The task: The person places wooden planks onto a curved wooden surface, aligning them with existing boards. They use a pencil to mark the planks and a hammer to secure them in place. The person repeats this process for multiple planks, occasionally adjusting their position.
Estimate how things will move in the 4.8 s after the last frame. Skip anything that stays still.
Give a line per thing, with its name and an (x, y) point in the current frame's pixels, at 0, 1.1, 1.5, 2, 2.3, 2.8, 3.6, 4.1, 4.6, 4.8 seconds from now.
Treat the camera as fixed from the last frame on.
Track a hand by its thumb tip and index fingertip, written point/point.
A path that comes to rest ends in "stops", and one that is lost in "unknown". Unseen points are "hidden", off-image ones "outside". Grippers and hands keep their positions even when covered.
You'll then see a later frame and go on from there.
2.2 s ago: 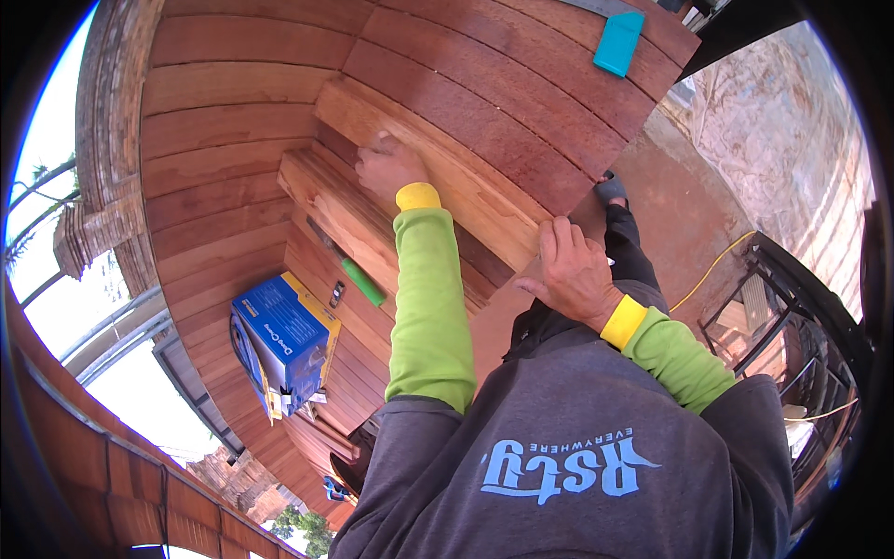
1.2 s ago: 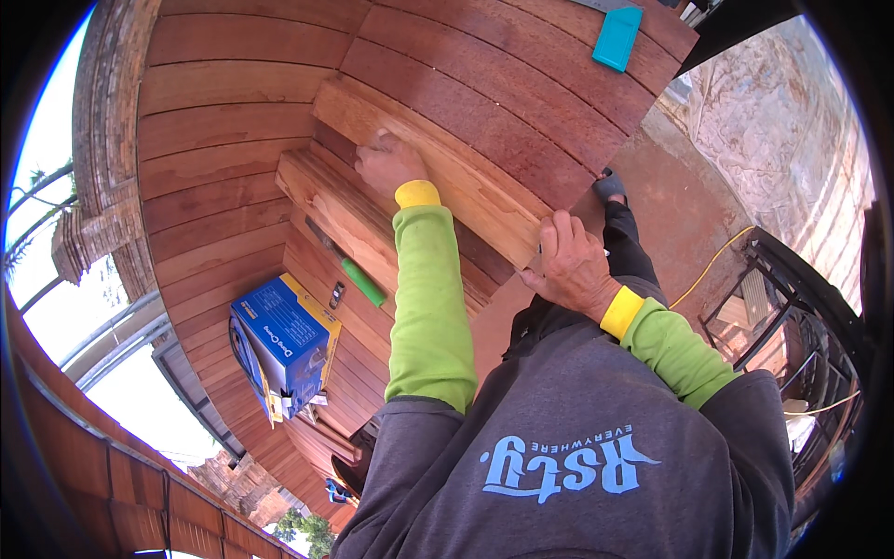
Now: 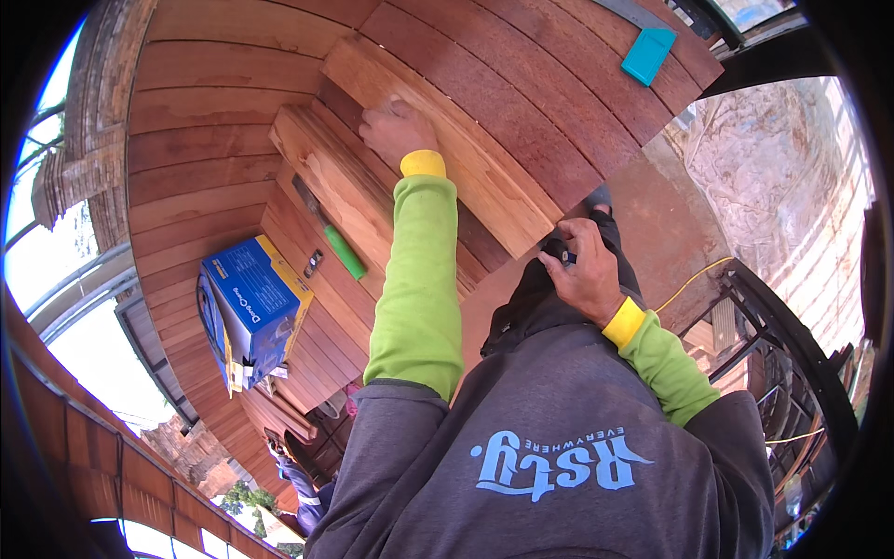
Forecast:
blue carpenter pencil: (566, 257) (547, 242) (545, 243) (544, 242) (543, 243) (544, 246) (542, 248) (541, 250) hidden hidden
left hand: (394, 97)/(378, 115) (395, 96)/(380, 114) (393, 98)/(377, 115) (392, 97)/(376, 115) (391, 99)/(375, 116) (393, 100)/(370, 113) (396, 101)/(370, 115) (397, 101)/(370, 113) (396, 68)/(357, 103) (393, 67)/(354, 99)
right hand: (546, 262)/(564, 226) (524, 260)/(552, 215) stops

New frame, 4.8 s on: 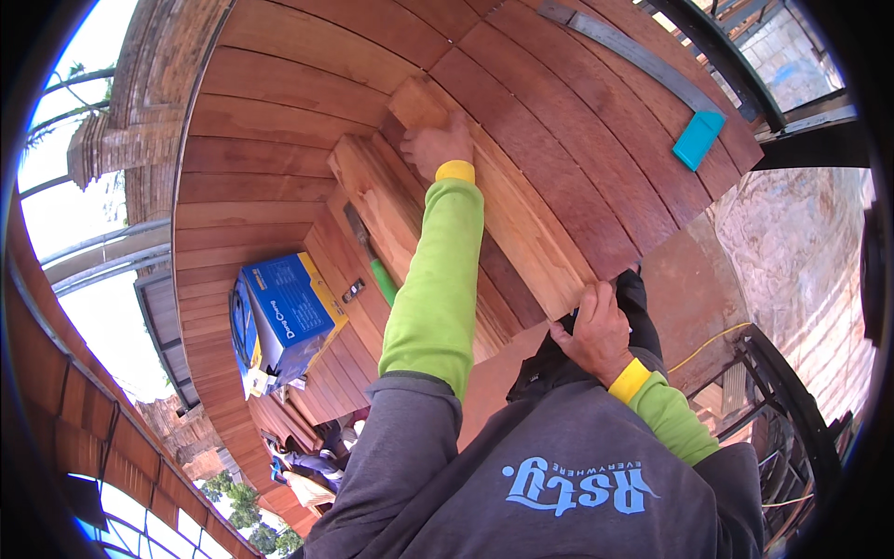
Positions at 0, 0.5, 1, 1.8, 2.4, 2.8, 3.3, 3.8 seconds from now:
blue carpenter pencil: hidden hidden hidden hidden (579, 314) (580, 317) (624, 255) (439, 64)
left hand: (456, 114)/(415, 139) (456, 113)/(414, 140) (431, 114)/(412, 138) (439, 117)/(415, 136) (439, 117)/(415, 137) (443, 116)/(420, 137) (447, 117)/(423, 136) (453, 121)/(424, 138)
right hand: (556, 324)/(586, 289) (557, 324)/(587, 288) (557, 325)/(586, 289) (559, 325)/(588, 288) (560, 326)/(589, 288) (562, 324)/(590, 285) (613, 221)/(597, 224) (438, 49)/(446, 62)

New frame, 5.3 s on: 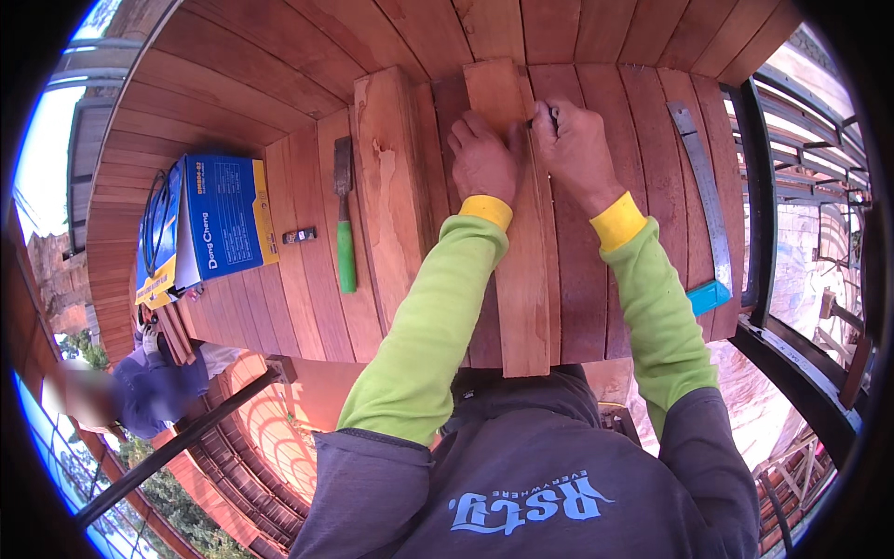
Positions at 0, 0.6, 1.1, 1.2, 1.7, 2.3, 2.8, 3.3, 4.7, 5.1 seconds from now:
light wooden template plank: (515, 217) (514, 220) (529, 214) (529, 214) (527, 217) (521, 212) (538, 215) (520, 229) stops
blue carpenter pencil: (546, 117) (549, 110) (587, 229) (594, 190) (591, 99) (543, 60) (569, 103) (576, 342) (519, 58) (553, 177)
right hand: (533, 107)/(540, 116) (537, 106)/(546, 117) (591, 222)/(588, 222) (598, 185)/(595, 182) (589, 87)/(578, 95) (535, 56)/(533, 60) (559, 98)/(553, 103) (564, 340)/(565, 336) (523, 38)/(532, 51) (520, 41)/(531, 53)

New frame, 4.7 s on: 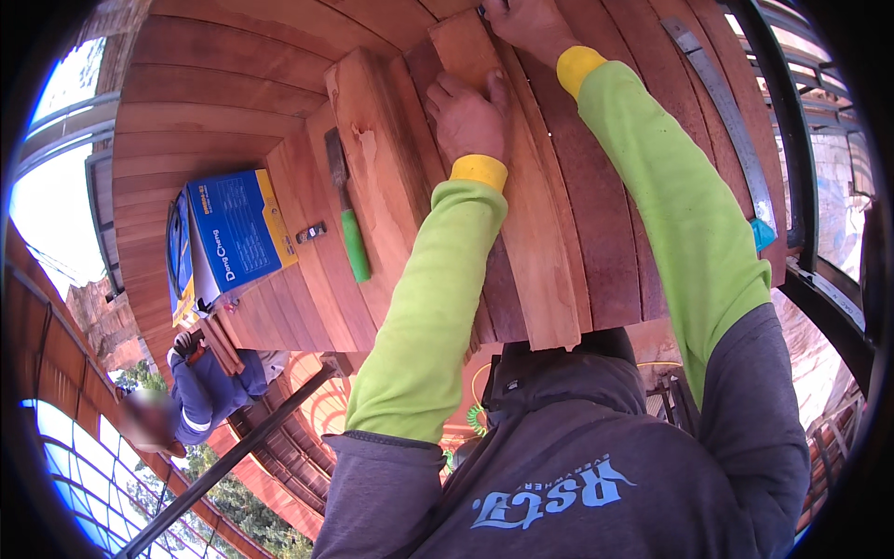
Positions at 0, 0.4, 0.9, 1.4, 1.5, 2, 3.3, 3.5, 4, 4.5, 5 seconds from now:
light wooden template plank: (520, 179) (525, 183) (520, 184) (520, 180) (521, 182) (531, 193) (651, 248) (659, 233) (649, 198) (656, 196) (658, 194)
reddish wooden plank: (553, 175) (553, 175) (553, 175) (553, 175) (553, 175) (553, 175) (553, 175) (553, 175) (527, 191) (524, 177) (526, 187)
blue carpenter pencil: (487, 8) (549, 124) (604, 312) (560, 130) (534, 57) hidden (681, 366) (689, 340) (687, 306) (688, 297) hidden
left hand: (498, 75)/(453, 82) (502, 71)/(456, 81) (499, 72)/(456, 82) (497, 73)/(453, 83) (499, 74)/(452, 82) (486, 68)/(443, 75) (653, 152)/(600, 134) (660, 211)/(626, 180) (579, 277)/(511, 257) (571, 266)/(515, 253) (575, 269)/(509, 255)
right hand: outside outside/(499, 0) (592, 309)/(593, 310) (543, 134)/(555, 139) (519, 59)/(532, 67) (497, 24)/(511, 35) (665, 357)/(662, 367) (678, 332)/(669, 344) (673, 302)/(664, 312) (679, 295)/(665, 300) (681, 297)/(667, 303)

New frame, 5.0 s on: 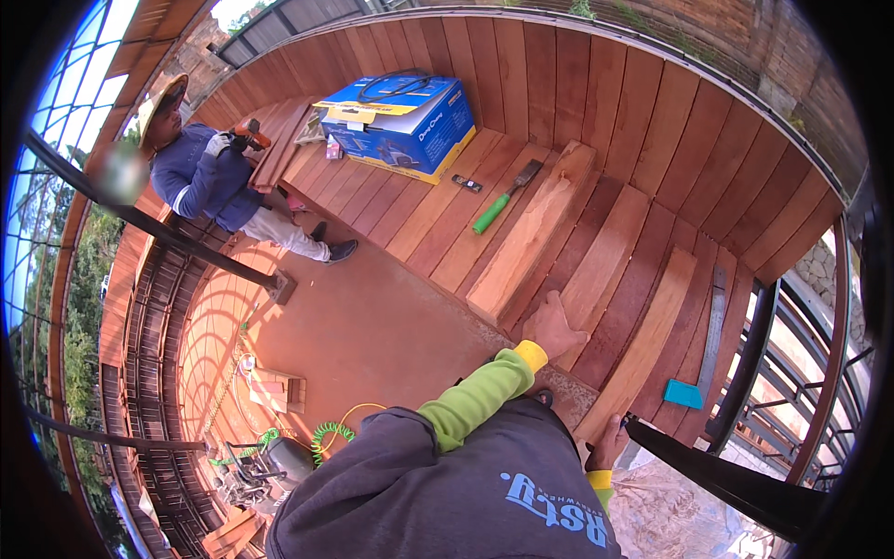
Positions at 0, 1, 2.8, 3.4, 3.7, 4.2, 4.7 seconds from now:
reddish wooden plank: (602, 271) (605, 277) (467, 214) (479, 213) (480, 215) (472, 211) (467, 215)
left hand: (583, 337)/(555, 300) (573, 329)/(566, 306) (443, 286)/(423, 250) (457, 279)/(438, 246) (459, 275)/(440, 247) (455, 267)/(435, 241) (536, 277)/(509, 248)
right hand: (620, 415)/(605, 418) (624, 423)/(603, 429) (637, 427)/(617, 424) (633, 426)/(614, 422) (633, 424)/(615, 427) (632, 425)/(614, 423) (625, 423)/(610, 435)

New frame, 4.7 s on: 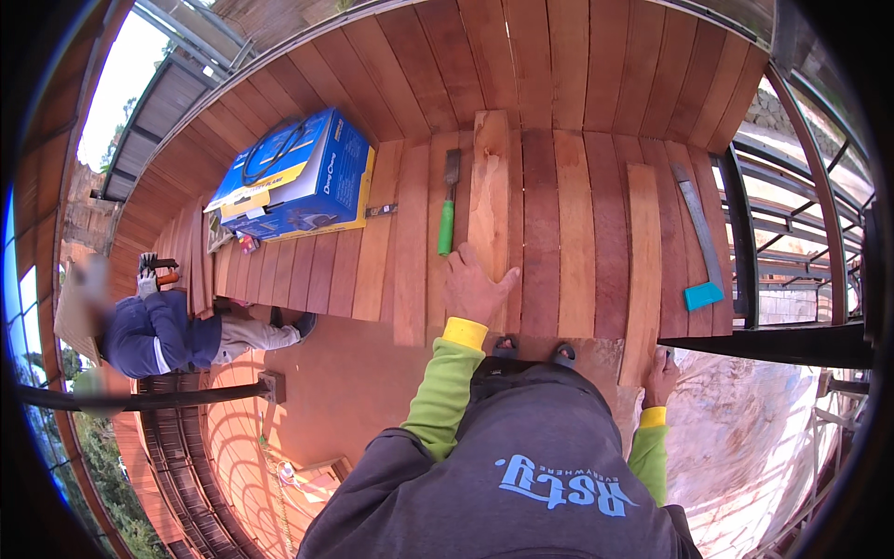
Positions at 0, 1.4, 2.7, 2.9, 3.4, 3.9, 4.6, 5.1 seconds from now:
light wooden template plank: (644, 273) (637, 273) (626, 286) (592, 268) (573, 237) (571, 232) (567, 236) (564, 238)
wooden plank with pale patches: (489, 217) (586, 237) (617, 250) (617, 250) hidden hidden hidden hidden
blue carpenter pencil: hidden (645, 373) (640, 392) (617, 383) (598, 334) (592, 329) (581, 344) (576, 346)
left hand: (511, 270)/(469, 255) (582, 275)/(551, 261) (608, 292)/(608, 295) (577, 270)/(574, 267) (556, 229)/(553, 235) (553, 225)/(548, 225) (555, 236)/(545, 228) (555, 241)/(542, 230)
right hand: (661, 349)/(653, 365) (642, 363)/(631, 375) (628, 389)/(616, 388) (604, 378)/(594, 384) (584, 331)/(575, 340) (578, 328)/(568, 332) (564, 334)/(571, 353) (561, 336)/(568, 356)

